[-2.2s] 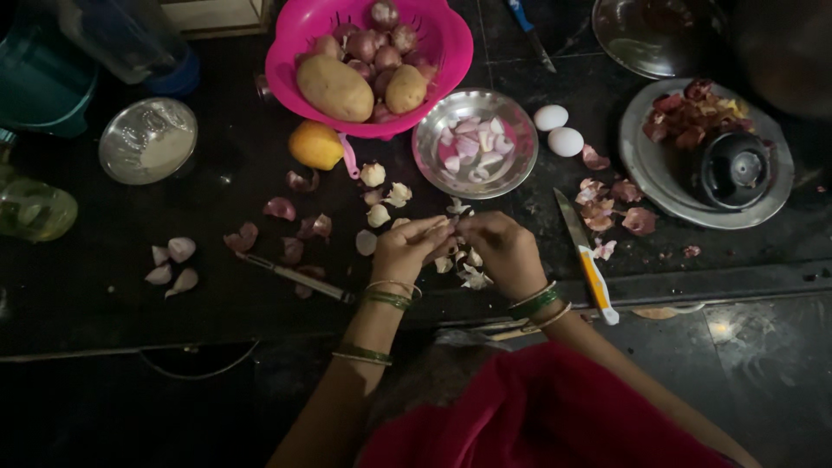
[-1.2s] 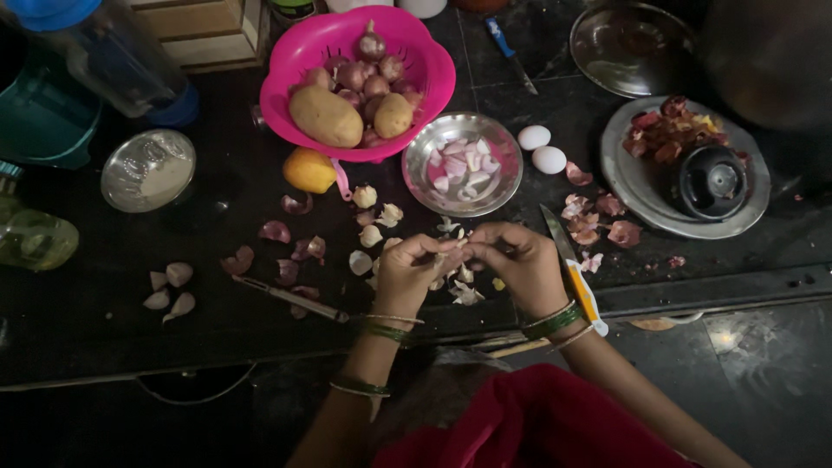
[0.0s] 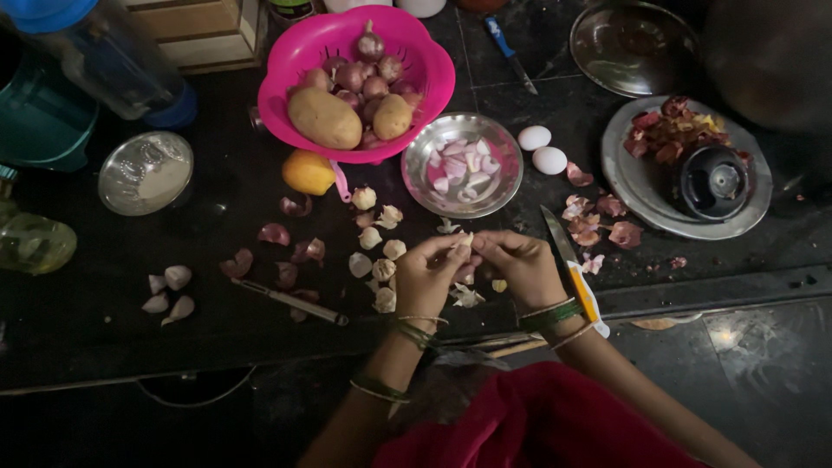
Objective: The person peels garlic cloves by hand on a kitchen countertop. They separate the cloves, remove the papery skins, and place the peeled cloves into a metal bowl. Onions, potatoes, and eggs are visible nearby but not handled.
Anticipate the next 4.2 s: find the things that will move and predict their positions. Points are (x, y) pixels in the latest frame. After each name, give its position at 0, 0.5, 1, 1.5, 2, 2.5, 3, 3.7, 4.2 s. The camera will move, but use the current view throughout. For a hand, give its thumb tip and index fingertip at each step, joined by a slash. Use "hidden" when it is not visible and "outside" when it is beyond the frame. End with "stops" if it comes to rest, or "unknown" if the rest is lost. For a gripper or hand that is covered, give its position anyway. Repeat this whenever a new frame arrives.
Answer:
small garlic clove: (468, 241) (453, 239) (461, 250) (479, 259) (483, 260) (473, 247) (479, 242) (472, 251) (470, 244)
left hand: (466, 248)/(467, 238) (452, 239)/(457, 242) (454, 253)/(449, 249) (396, 261)/(396, 232) (479, 260)/(479, 262) (472, 251)/(468, 249) (477, 257)/(476, 239) (466, 254)/(464, 246) (465, 249)/(463, 250)
right hand: (482, 245)/(474, 243) (476, 260)/(488, 245) (475, 256)/(467, 244) (492, 255)/(482, 252) (493, 251)/(488, 265) (488, 249)/(477, 247) (488, 253)/(485, 252) (479, 262)/(469, 242) (480, 254)/(481, 242)

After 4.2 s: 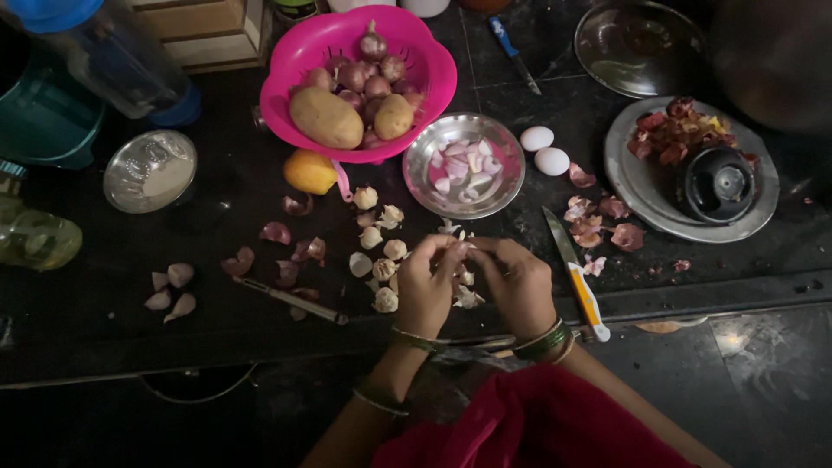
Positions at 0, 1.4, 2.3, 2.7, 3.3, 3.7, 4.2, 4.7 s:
small garlic clove: (465, 243) (488, 206) (454, 213) (457, 254) (488, 193) hidden hidden hidden
small garlic clove: hidden hidden hidden hidden hidden (451, 256) (523, 260) (552, 265)
left hand: (461, 248)/(459, 249) (480, 219)/(483, 203) (448, 217)/(465, 214) (455, 253)/(454, 257) (409, 247)/(396, 254) (418, 249)/(407, 239) (518, 263)/(519, 253) (543, 271)/(546, 257)
right hand: (476, 253)/(477, 242) (489, 219)/(489, 206) (458, 268)/(463, 255) (466, 261)/(463, 249) (484, 203)/(485, 191) (458, 264)/(454, 258) (532, 266)/(532, 243) (562, 271)/(566, 258)

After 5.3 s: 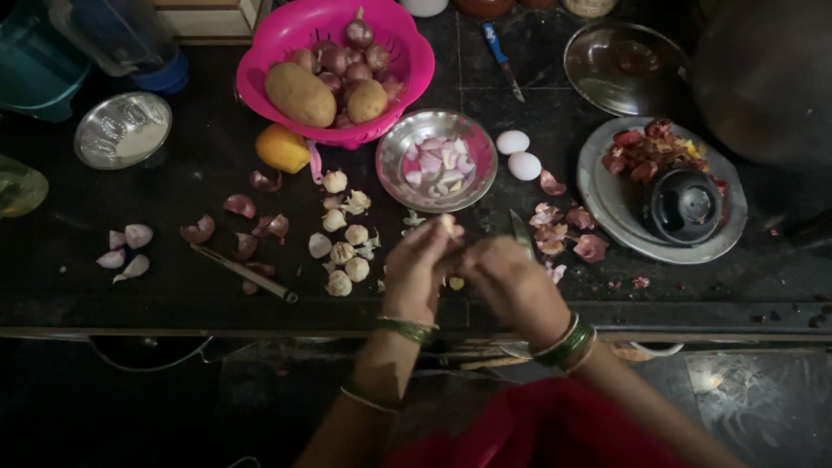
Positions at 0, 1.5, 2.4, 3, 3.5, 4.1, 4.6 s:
small garlic clove: (447, 222) (471, 261) (474, 249) (451, 250) (410, 238) (398, 235) (392, 236)
left hand: (446, 230)/(452, 223) (471, 260)/(471, 259) (467, 250)/(468, 250) (397, 243)/(391, 251) (404, 242)/(410, 224) (391, 239)/(402, 232) (382, 236)/(387, 223)
right hand: (473, 269)/(477, 259) (484, 262)/(480, 255) (495, 248)/(477, 240) (466, 245)/(453, 240) (421, 247)/(419, 236) (401, 250)/(406, 240) (395, 267)/(398, 254)

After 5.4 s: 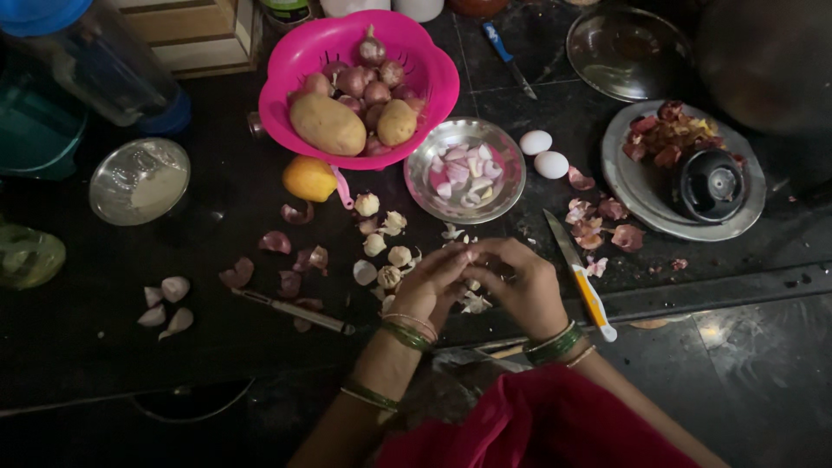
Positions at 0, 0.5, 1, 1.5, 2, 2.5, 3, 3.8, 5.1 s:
small garlic clove: (469, 255) (464, 256) (441, 163) hidden hidden hidden hidden hidden hidden
small garlic clove: hidden hidden hidden hidden hidden hidden hidden (511, 173) (467, 235)
left hand: (460, 258)/(465, 248) (459, 259)/(469, 247) (450, 177)/(441, 177) (413, 156)/(423, 178) (317, 280)/(311, 273) (226, 283)/(232, 276) (199, 282)/(192, 278) (501, 177)/(501, 179) (465, 236)/(471, 226)
right hand: (473, 275)/(476, 247) (509, 244)/(519, 240) (519, 260)/(523, 253) (553, 243)/(546, 235) (419, 247)/(430, 248) (240, 258)/(234, 256) (285, 248)/(272, 235) (518, 172)/(507, 177) (497, 255)/(497, 253)

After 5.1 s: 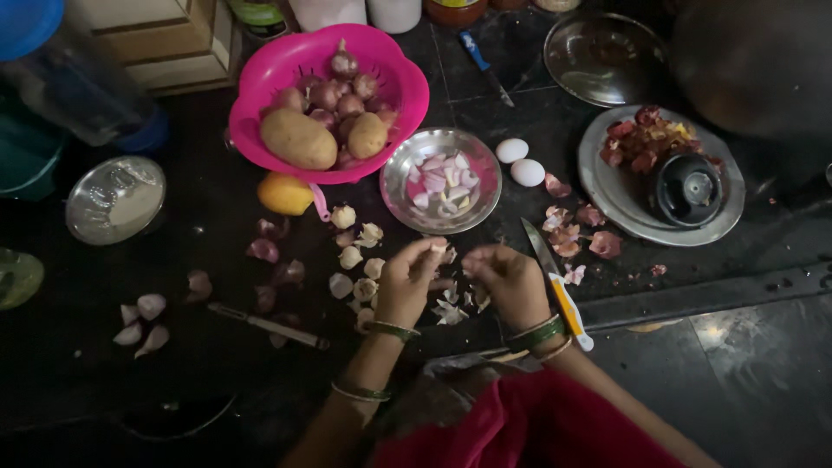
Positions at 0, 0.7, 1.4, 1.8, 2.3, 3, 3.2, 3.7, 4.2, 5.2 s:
small garlic clove: (439, 248) (462, 281) (440, 257) (448, 257) (444, 248) (451, 249) (453, 251) (444, 251) (463, 248) (447, 251)
left hand: (437, 250)/(444, 238) (456, 287)/(458, 280) (435, 262)/(440, 250) (450, 265)/(450, 250) (447, 259)/(445, 242) (445, 257)/(448, 240) (448, 254)/(451, 237) (445, 260)/(444, 242) (443, 254)/(448, 243) (445, 258)/(433, 243)
right hand: (472, 267)/(473, 265) (472, 289)/(464, 278) (466, 280)/(466, 267) (464, 256)/(455, 255) (457, 255)/(451, 247) (464, 254)/(456, 252) (463, 251)/(456, 249) (459, 266)/(453, 245) (481, 250)/(476, 236) (456, 263)/(452, 259)

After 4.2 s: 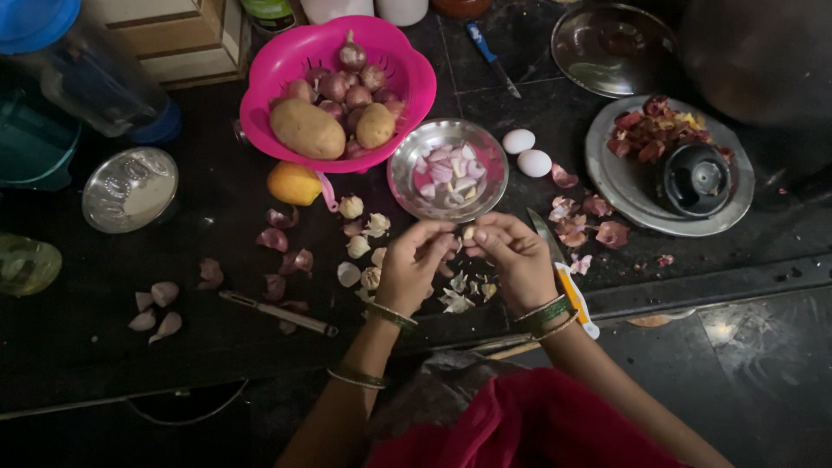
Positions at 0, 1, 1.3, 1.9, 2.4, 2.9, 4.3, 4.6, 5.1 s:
small garlic clove: (468, 234) (452, 238) (450, 240) (453, 216) (462, 184) hidden hidden hidden hidden
small garlic clove: hidden hidden hidden hidden hidden hidden (453, 256) (439, 207) (444, 223)
left hand: (448, 239)/(453, 229) (450, 245)/(438, 230) (444, 239)/(436, 224) (444, 211)/(444, 200) (405, 193)/(404, 194) (365, 206)/(367, 188) (398, 202)/(404, 202) (426, 210)/(425, 209) (435, 226)/(437, 220)
right hand: (486, 236)/(480, 222) (461, 250)/(456, 246) (460, 236)/(449, 234) (457, 223)/(451, 228) (467, 191)/(463, 178) (465, 248)/(447, 241) (452, 273)/(455, 264) (463, 218)/(456, 207) (461, 224)/(449, 222)

